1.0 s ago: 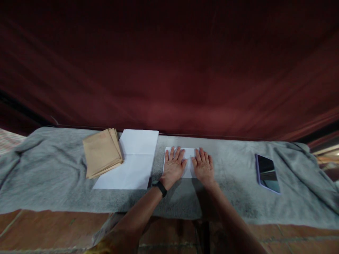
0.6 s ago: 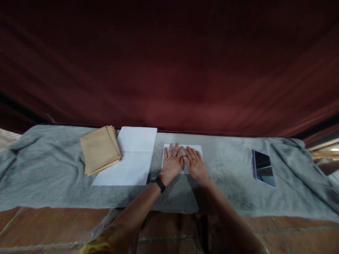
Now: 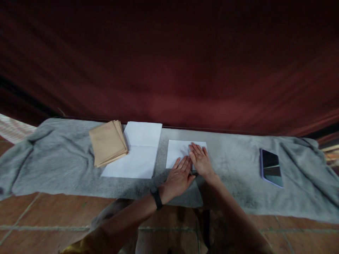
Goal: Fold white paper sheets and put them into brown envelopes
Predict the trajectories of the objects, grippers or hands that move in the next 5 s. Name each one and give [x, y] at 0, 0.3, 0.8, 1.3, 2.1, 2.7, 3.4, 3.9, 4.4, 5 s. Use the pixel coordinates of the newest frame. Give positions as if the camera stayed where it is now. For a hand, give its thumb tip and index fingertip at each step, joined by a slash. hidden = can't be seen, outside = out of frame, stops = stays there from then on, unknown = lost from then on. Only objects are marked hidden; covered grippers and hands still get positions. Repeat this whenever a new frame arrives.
left hand: [195, 176]/[193, 162] [197, 188]/[194, 170] [187, 158]/[185, 149] [191, 161]/[188, 150] [188, 159]/[186, 148] [182, 152]/[183, 144] [187, 151]/[188, 143] [188, 152]/[189, 143] [190, 161]/[192, 151] [186, 170]/[186, 159]
right hand: [191, 154]/[189, 146] [187, 155]/[185, 147] [188, 154]/[186, 145] [193, 154]/[193, 144] [206, 153]/[210, 145] [187, 156]/[187, 147] [187, 163]/[186, 153] [188, 174]/[184, 166] [195, 159]/[191, 152] [189, 156]/[187, 148]

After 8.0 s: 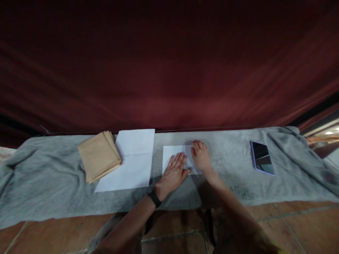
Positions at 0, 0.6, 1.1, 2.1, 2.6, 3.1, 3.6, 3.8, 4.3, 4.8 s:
left hand: [188, 171]/[187, 158] [180, 159]/[178, 149] [175, 158]/[168, 148] [171, 158]/[169, 147] [193, 168]/[185, 153] [197, 183]/[190, 162] [198, 185]/[190, 164] [198, 185]/[190, 164] [190, 171]/[187, 161] [181, 160]/[182, 150]
right hand: [192, 148]/[190, 143] [184, 158]/[183, 149] [192, 155]/[194, 145] [185, 161]/[184, 151] [190, 163]/[186, 153] [191, 161]/[190, 150] [191, 162]/[189, 151] [190, 162]/[189, 151] [190, 161]/[189, 151] [184, 159]/[182, 150]

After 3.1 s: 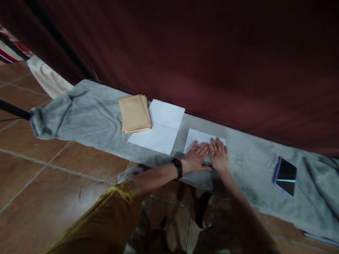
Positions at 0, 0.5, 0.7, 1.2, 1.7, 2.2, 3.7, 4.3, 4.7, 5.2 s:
folded white paper sheet: [205, 146] [205, 146] [205, 146] [205, 146] [205, 146] [205, 146] [205, 146] [226, 128] [219, 140] [212, 142]
left hand: [211, 169]/[210, 149] [212, 171]/[209, 151] [212, 171]/[209, 151] [208, 157]/[207, 148] [203, 144]/[205, 137] [200, 141]/[197, 130] [197, 157]/[205, 153] [205, 136]/[198, 116] [208, 141]/[205, 134] [194, 135]/[196, 129]
right hand: [211, 149]/[212, 140] [210, 150]/[211, 140] [210, 149]/[212, 140] [209, 149]/[212, 140] [205, 145]/[205, 137] [208, 145]/[213, 137] [208, 161]/[211, 147] [232, 144]/[225, 139] [234, 144]/[228, 142] [228, 152]/[231, 154]

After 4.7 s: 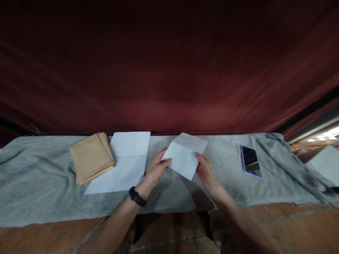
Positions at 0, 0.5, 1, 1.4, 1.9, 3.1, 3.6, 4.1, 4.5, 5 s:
folded white paper sheet: [184, 154] [182, 158] [179, 162] stops
left hand: [173, 160]/[172, 153] [164, 157]/[165, 149] [176, 162]/[175, 154] [187, 175]/[183, 160] [191, 187]/[189, 168] [180, 175]/[178, 162] [179, 166]/[180, 156] unknown
right hand: [195, 154]/[193, 153] [197, 162]/[201, 162] [198, 170]/[198, 176] [199, 171]/[201, 177] [201, 158]/[203, 164] [181, 167]/[177, 157] [182, 169]/[178, 161] [186, 174]/[180, 171] [187, 168]/[185, 159] [188, 165]/[189, 154]

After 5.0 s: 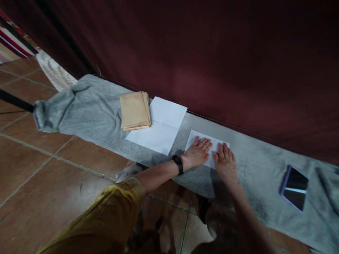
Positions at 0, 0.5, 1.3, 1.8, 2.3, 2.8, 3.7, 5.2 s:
left hand: [209, 155]/[213, 145] [204, 148]/[203, 136] [206, 153]/[211, 144] [207, 148]/[211, 139] [208, 149]/[211, 140] [209, 169]/[212, 155] [209, 182]/[207, 166] [212, 182]/[209, 169]
right hand: [215, 155]/[220, 145] [219, 154]/[227, 145] [210, 153]/[211, 143] [211, 152]/[213, 143] [212, 152]/[215, 143] [220, 153]/[224, 144] [209, 145]/[210, 137] [214, 145]/[214, 138]

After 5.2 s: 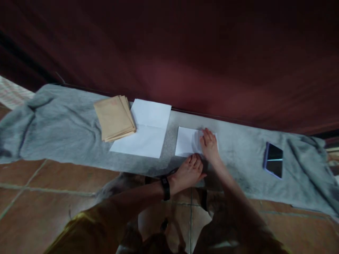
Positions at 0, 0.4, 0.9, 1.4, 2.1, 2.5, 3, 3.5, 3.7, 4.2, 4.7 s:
folded white paper sheet: [197, 143] [197, 143] [197, 143] [197, 143] [197, 143] [197, 143] [205, 137] [200, 126] [204, 129] [202, 144] [199, 146]
left hand: [206, 173]/[201, 161] [194, 150]/[195, 143] [193, 145]/[190, 133] [193, 145]/[190, 134] [191, 142]/[189, 131] [191, 142]/[188, 131] [211, 150]/[209, 134] [191, 126]/[190, 123] [190, 127]/[186, 119] [181, 147]/[185, 137] [184, 145]/[184, 143]
right hand: [202, 138]/[201, 131] [196, 146]/[195, 137] [202, 145]/[204, 135] [211, 143]/[213, 135] [205, 148]/[210, 138] [216, 145]/[216, 143] [223, 137]/[219, 138] [213, 139]/[208, 144] [221, 139]/[219, 137] [217, 145]/[215, 146] [215, 146]/[214, 147]

